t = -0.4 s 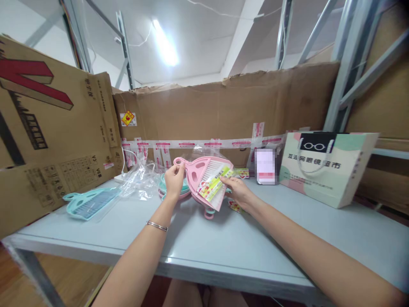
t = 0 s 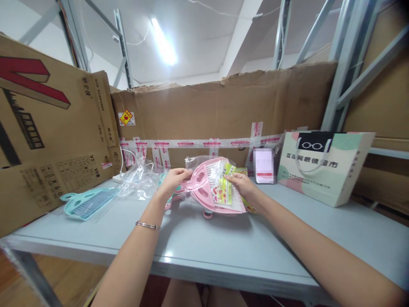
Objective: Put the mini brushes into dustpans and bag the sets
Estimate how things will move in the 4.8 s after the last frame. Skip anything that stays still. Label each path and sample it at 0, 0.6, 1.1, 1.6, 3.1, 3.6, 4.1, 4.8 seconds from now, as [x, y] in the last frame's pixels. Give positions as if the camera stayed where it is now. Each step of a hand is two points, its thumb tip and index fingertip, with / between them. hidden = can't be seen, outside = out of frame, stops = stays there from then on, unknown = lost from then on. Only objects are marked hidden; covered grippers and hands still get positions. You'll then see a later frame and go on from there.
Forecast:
pink dustpan: [216, 186] [227, 170] [207, 176] [211, 179] [193, 181] [200, 197] [203, 195] [201, 194]
pink mini brush with white bristles: [208, 185] [222, 165] [205, 172] [208, 177] hidden hidden [245, 173] [201, 191]
clear plastic bag: [198, 165] [137, 175] [140, 180] stops
yellow-green paper label: [223, 188] [236, 171] [235, 183] [243, 204] stops
left hand: [194, 170]/[192, 176] [160, 162]/[144, 152] [193, 165]/[191, 161] [198, 170]/[196, 163] [173, 156]/[182, 155] [190, 167]/[198, 166] [193, 165]/[197, 167] [201, 171]/[205, 171]
right hand: [222, 177]/[223, 179] [236, 170]/[235, 168] [229, 178]/[229, 172] [217, 178]/[217, 168] unknown

